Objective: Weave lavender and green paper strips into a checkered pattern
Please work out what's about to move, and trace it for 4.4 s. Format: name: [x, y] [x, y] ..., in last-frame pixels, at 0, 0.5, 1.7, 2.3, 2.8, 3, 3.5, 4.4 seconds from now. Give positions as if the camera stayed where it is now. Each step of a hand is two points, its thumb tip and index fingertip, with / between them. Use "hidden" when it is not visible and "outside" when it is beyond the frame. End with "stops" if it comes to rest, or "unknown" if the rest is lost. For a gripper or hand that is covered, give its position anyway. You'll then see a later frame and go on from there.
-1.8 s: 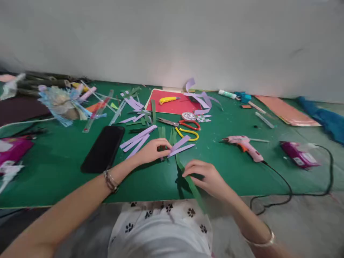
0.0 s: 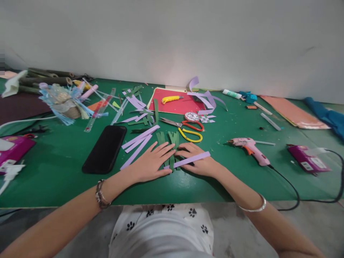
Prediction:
lavender paper strip: [188, 161] [187, 164] [185, 155] [177, 161] stops
green paper strip: [172, 149] [171, 149] [175, 145] [174, 141] [169, 143] [168, 143] stops
green paper strip: [162, 138] [162, 139] [168, 144] [166, 142] [164, 142] [163, 142] stops
left hand: [172, 171]/[175, 152] [171, 173]/[172, 153] [175, 168]/[173, 149] [166, 164]/[167, 158] [164, 163]/[165, 162] stops
right hand: [180, 164]/[174, 157] [182, 164]/[172, 156] [207, 143]/[203, 126] [171, 168]/[169, 160] [172, 166]/[171, 163] [172, 168]/[172, 165] [172, 165]/[171, 164] [171, 163]/[166, 161]

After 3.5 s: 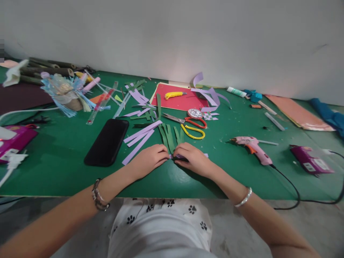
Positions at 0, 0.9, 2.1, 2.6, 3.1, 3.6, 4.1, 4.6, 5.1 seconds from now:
lavender paper strip: [180, 158] [179, 157] [186, 156] [187, 155] [177, 156] [180, 156] [179, 156] [182, 156] [184, 155]
green paper strip: [177, 136] [177, 136] hidden [181, 144] hidden hidden hidden hidden [180, 140]
left hand: [167, 158]/[169, 160] [165, 160]/[168, 159] [166, 167]/[171, 159] [166, 167]/[172, 159] [167, 166]/[173, 159] [167, 168]/[173, 159] stops
right hand: [174, 161]/[173, 160] [173, 158]/[168, 157] [173, 142]/[172, 143] [177, 133]/[171, 124] [170, 148]/[165, 148] [176, 141]/[167, 141] [175, 143]/[167, 140] [172, 145]/[168, 137] [183, 150]/[178, 141]

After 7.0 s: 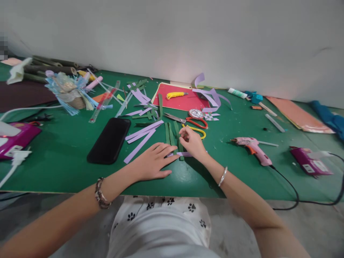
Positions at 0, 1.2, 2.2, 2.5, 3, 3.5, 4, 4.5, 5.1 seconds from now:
left hand: [171, 171]/[178, 157] [172, 182]/[176, 156] [170, 176]/[174, 153] [166, 158]/[167, 149] [168, 157]/[168, 156] [168, 157]/[168, 158] [166, 157]/[167, 156] [165, 160]/[167, 158] [168, 157]/[168, 155]
right hand: [181, 139]/[180, 136] [178, 140]/[177, 139] [180, 135]/[178, 136] [179, 160]/[177, 150] [177, 157]/[175, 155] [177, 158]/[177, 157] stops

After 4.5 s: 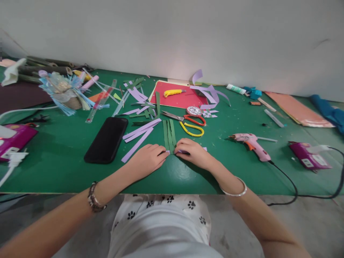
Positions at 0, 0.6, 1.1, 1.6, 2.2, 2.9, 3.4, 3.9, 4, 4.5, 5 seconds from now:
left hand: [164, 158]/[166, 156] [166, 155]/[166, 153] [166, 153]/[166, 155] [165, 154]/[166, 155] [167, 155]/[166, 153] [168, 153]/[165, 154] [166, 154]/[163, 155] [167, 160]/[167, 155] [167, 161]/[168, 155] [168, 167]/[168, 155] [171, 178]/[172, 155]
right hand: [176, 153]/[175, 156] [177, 153]/[175, 156] [178, 152]/[175, 157] [174, 155]/[172, 151] [174, 154]/[173, 152] [174, 154]/[175, 154] [176, 154]/[175, 154] [177, 153]/[176, 155] [177, 153]/[176, 155] [180, 153]/[177, 155] [184, 162]/[176, 155]

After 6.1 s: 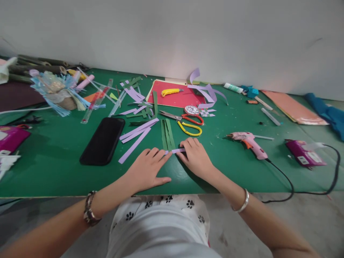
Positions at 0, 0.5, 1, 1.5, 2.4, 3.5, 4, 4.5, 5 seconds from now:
left hand: [170, 178]/[170, 155] [170, 177]/[170, 154] [170, 176]/[172, 154] [171, 177]/[172, 153] [175, 184]/[174, 155] [175, 183]/[174, 153] [164, 179]/[165, 150] [163, 157]/[164, 150] [165, 153]/[163, 154]
right hand: [177, 151]/[180, 151] [176, 150]/[179, 152] [175, 149]/[177, 153] [178, 149]/[179, 154] [185, 149]/[188, 156] stops

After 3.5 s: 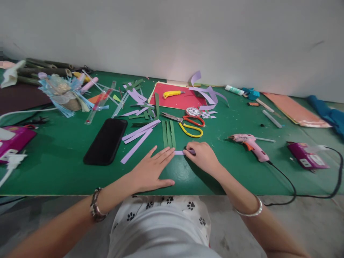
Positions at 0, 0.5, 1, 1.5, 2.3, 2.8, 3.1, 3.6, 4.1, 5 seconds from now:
left hand: [176, 184]/[175, 154] [165, 179]/[166, 151] [165, 158]/[165, 151] [166, 153]/[164, 155] [166, 155]/[165, 154] [167, 157]/[172, 147] [171, 165]/[172, 151] [174, 177]/[176, 154] [175, 181]/[175, 153] [169, 181]/[172, 154]

